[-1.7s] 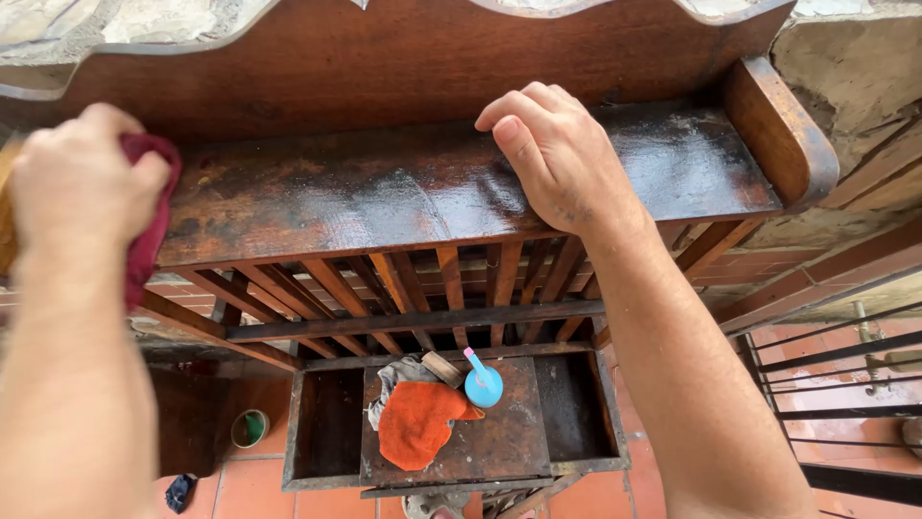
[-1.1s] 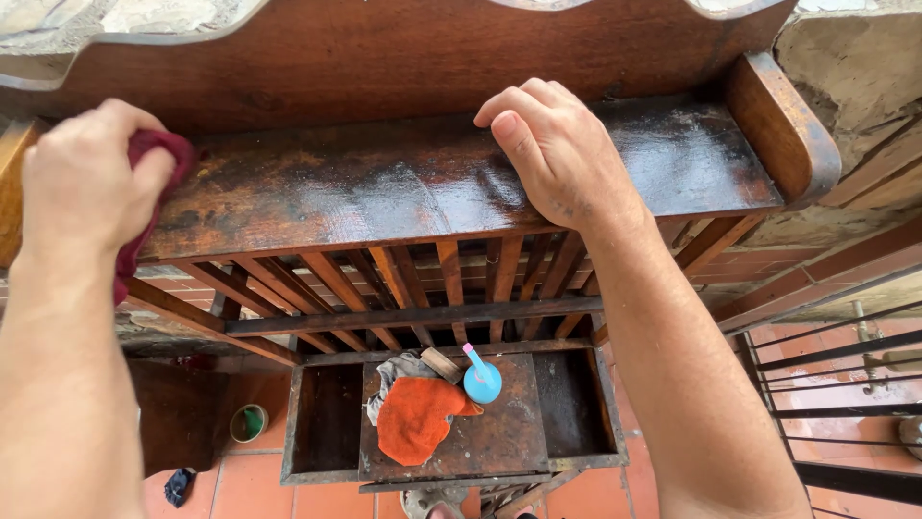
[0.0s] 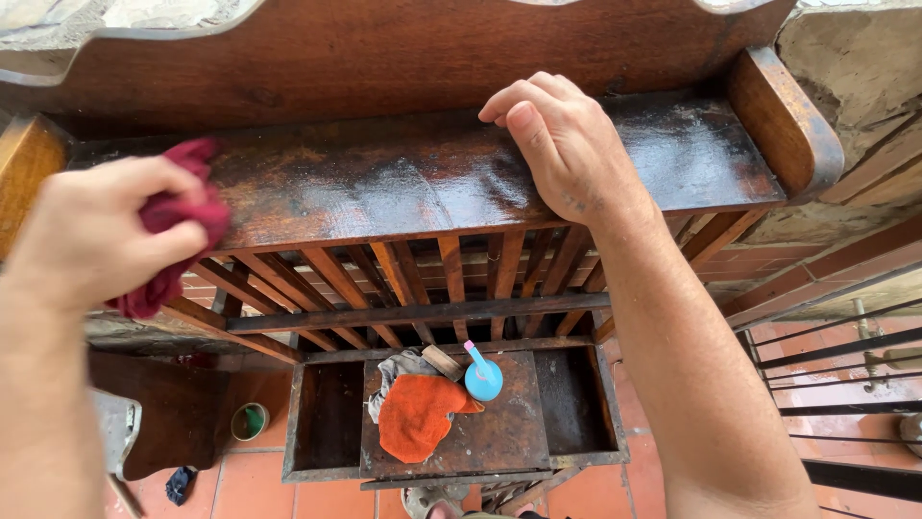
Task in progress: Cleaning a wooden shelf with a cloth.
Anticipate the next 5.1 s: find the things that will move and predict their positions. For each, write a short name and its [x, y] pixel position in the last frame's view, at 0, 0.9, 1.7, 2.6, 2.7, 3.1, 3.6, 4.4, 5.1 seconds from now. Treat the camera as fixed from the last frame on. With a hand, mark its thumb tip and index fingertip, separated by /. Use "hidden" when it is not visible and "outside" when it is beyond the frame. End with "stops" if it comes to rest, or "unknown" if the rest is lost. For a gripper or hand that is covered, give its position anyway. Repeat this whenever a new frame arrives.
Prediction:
maroon cloth: [176, 223] [241, 157] [296, 161] [269, 159] [315, 162] [436, 156] [190, 198] [303, 232] [242, 228]
left hand: [193, 207]/[187, 186] [257, 136]/[251, 133] [372, 141]/[370, 129] [300, 170]/[240, 140] [341, 188]/[323, 124] [462, 167]/[437, 136] [220, 165]/[190, 141] [313, 263]/[319, 196] [249, 255]/[246, 193]
right hand: [517, 112]/[492, 113] [516, 110]/[497, 112] [490, 127]/[487, 122] [503, 125]/[488, 126] [502, 128]/[488, 128] [510, 120]/[498, 129] [517, 123]/[494, 121] [512, 113]/[487, 106] [522, 103]/[492, 98]

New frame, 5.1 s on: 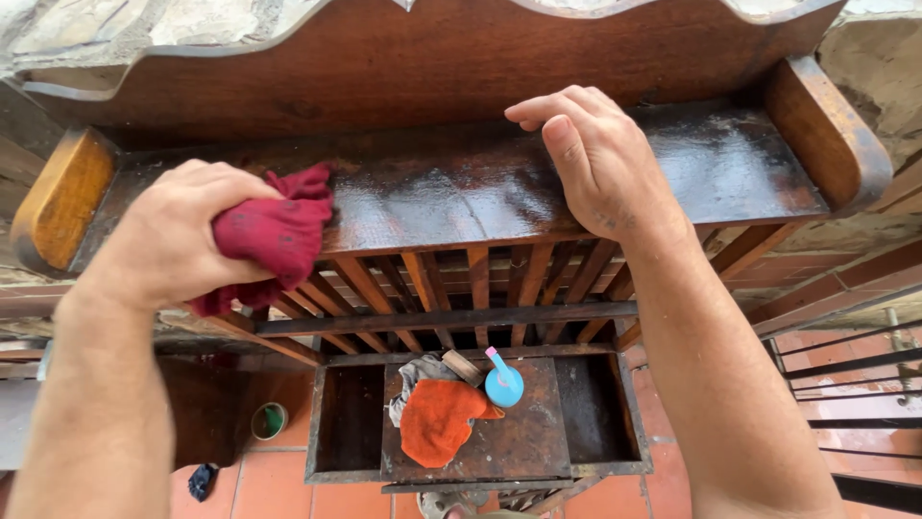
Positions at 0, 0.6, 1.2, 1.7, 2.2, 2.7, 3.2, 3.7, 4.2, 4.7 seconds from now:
maroon cloth: [271, 238] [452, 243] [562, 176] [634, 191] [657, 197] [716, 196] [705, 210] [642, 198] [606, 190] [547, 221]
left hand: [278, 264]/[276, 203] [461, 306]/[444, 210] [619, 181]/[552, 148] [681, 190]/[612, 167] [723, 164]/[678, 140] [761, 120]/[746, 121] [761, 140]/[749, 124] [657, 130]/[651, 127] [610, 115]/[607, 118] [582, 167]/[575, 157]
right hand: [553, 120]/[519, 112] [542, 174]/[529, 148] [737, 152]/[665, 143] [830, 136]/[733, 119] [905, 165]/[787, 122] outside/[857, 114] [917, 104]/[808, 149] [836, 109]/[756, 154] [861, 93]/[774, 143] [774, 105]/[739, 137]

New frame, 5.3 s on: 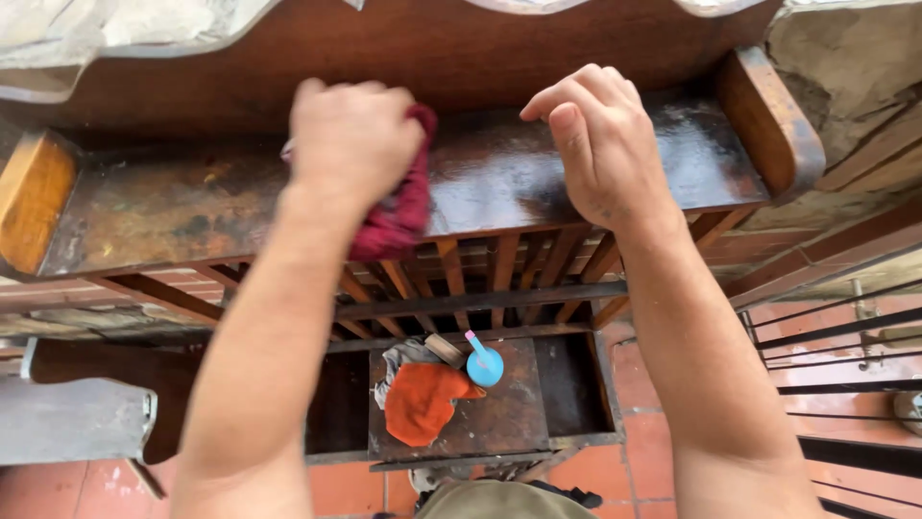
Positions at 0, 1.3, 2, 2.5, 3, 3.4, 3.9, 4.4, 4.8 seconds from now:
maroon cloth: [395, 195] [361, 211] [234, 236] [222, 250] [189, 252] [149, 250] [145, 205] [139, 217] [152, 201]
left hand: [412, 121]/[401, 118] [390, 194]/[387, 169] [249, 241]/[255, 225] [231, 258]/[226, 232] [198, 252]/[192, 228] [223, 221]/[207, 179] [88, 152]/[49, 163] [153, 220]/[108, 200] [169, 159]/[123, 140]
right hand: [553, 106]/[528, 112] [378, 138]/[395, 146] [352, 183]/[357, 163] [244, 213]/[268, 188] [243, 213]/[244, 176] [195, 216]/[200, 187] [188, 232]/[193, 187] [189, 230]/[191, 190] [205, 213]/[198, 187]

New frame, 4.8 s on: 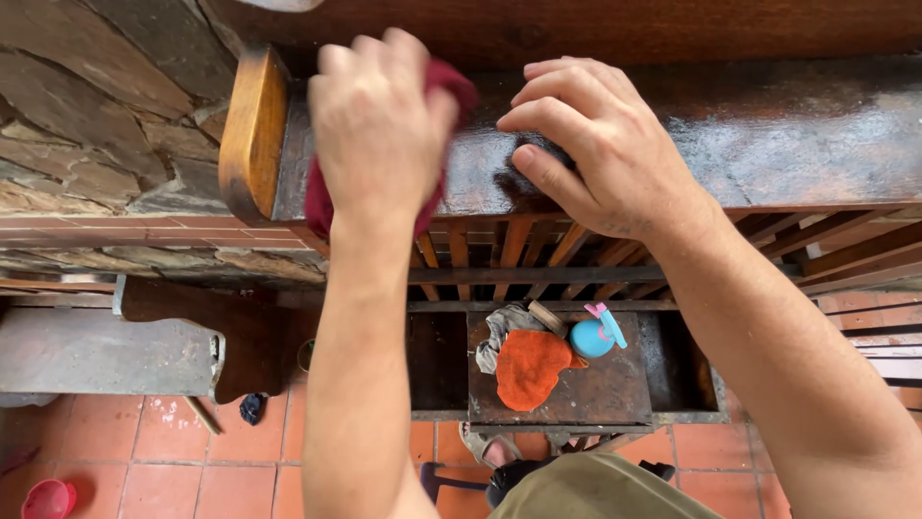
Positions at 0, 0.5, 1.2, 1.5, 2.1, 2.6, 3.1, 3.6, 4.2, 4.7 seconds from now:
maroon cloth: [411, 137] [439, 146] [460, 176] [387, 118] [409, 140] [449, 126] [519, 86] [565, 82] [584, 94] [659, 84]
left hand: [437, 88]/[403, 59] [474, 113]/[441, 85] [465, 182]/[444, 152] [361, 39]/outside [372, 18]/[355, 9] [444, 69]/[444, 32] [518, 46]/[529, 24] [587, 44]/[605, 26] [601, 42]/[618, 31] [681, 6]/outside
right hand: [515, 156]/[512, 123] [513, 144]/[517, 129] [543, 159]/[520, 139] [547, 152]/[523, 131] [607, 51]/[576, 55] outside outside outside outside outside

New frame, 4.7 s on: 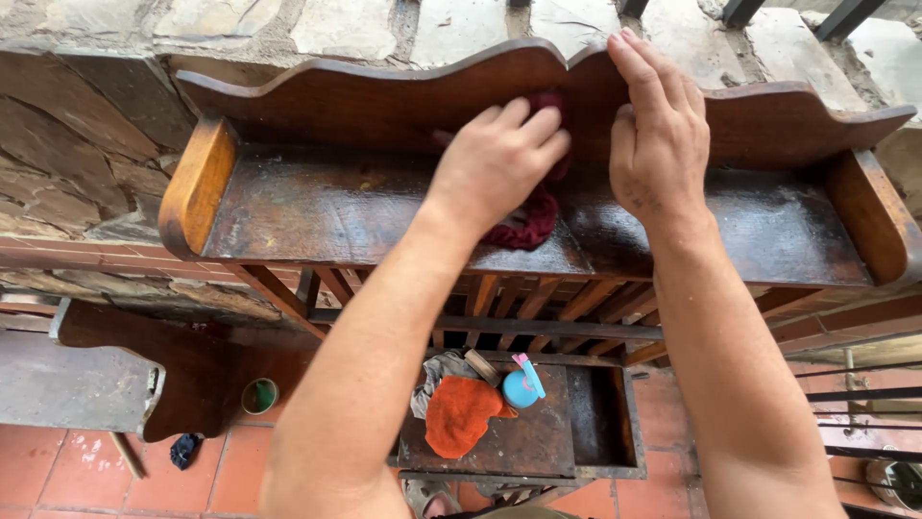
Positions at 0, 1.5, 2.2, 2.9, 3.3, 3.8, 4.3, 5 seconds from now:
maroon cloth: [526, 180] [533, 139] [636, 129] [695, 139] [604, 166] [656, 175] [741, 173] [693, 176]
left hand: [539, 125]/[553, 116] [532, 115]/[550, 81] [647, 82]/[648, 42] [704, 86]/[712, 67] [642, 118]/[648, 112] [709, 143]/[715, 136] [788, 135]/[796, 125] [755, 151]/[764, 142]
right hand: [633, 113]/[618, 41] [717, 126]/[707, 72] [767, 128]/[739, 80] [812, 133]/[811, 74] [826, 132]/[836, 68] [850, 117]/[842, 70] [865, 108]/[849, 77] outside

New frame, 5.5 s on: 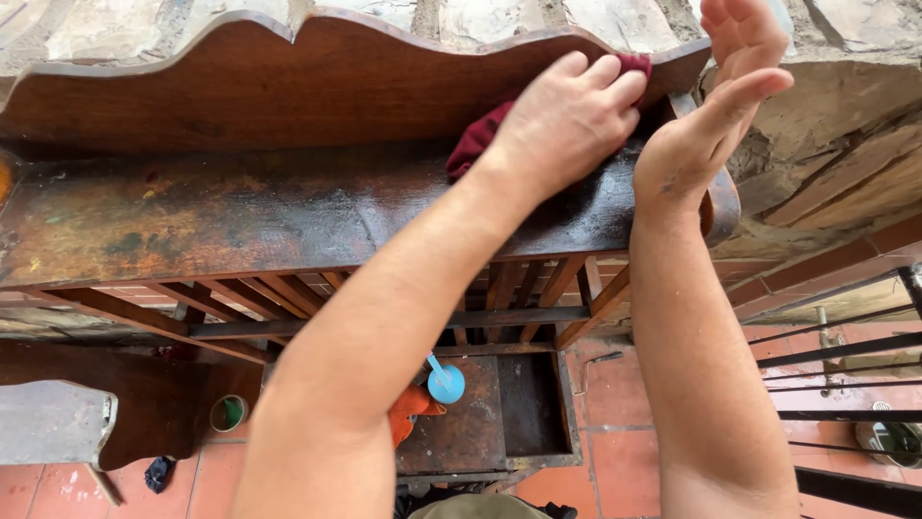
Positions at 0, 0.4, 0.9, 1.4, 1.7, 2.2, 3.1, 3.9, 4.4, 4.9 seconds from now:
maroon cloth: [533, 133] [565, 108] [519, 101] [647, 112] [640, 111] [480, 112] [349, 76] [287, 80] [173, 100] [76, 109]
left hand: [608, 112]/[609, 104] [597, 69]/[599, 59] [601, 79]/[605, 60] [679, 47]/[688, 28] [674, 49]/[674, 31] [470, 33]/[472, 16] [322, 0]/outside [269, 21]/outside [106, 53]/[117, 44] [56, 83]/[78, 75]
right hand: [783, 98]/outside [843, 123]/[769, 57] [868, 126]/[793, 76] [879, 122]/[806, 66] [884, 111]/[812, 57] [615, 61]/[615, 7] [480, 61]/[488, 32] [379, 102]/outside [338, 106]/[279, 1] [270, 100]/[199, 1]

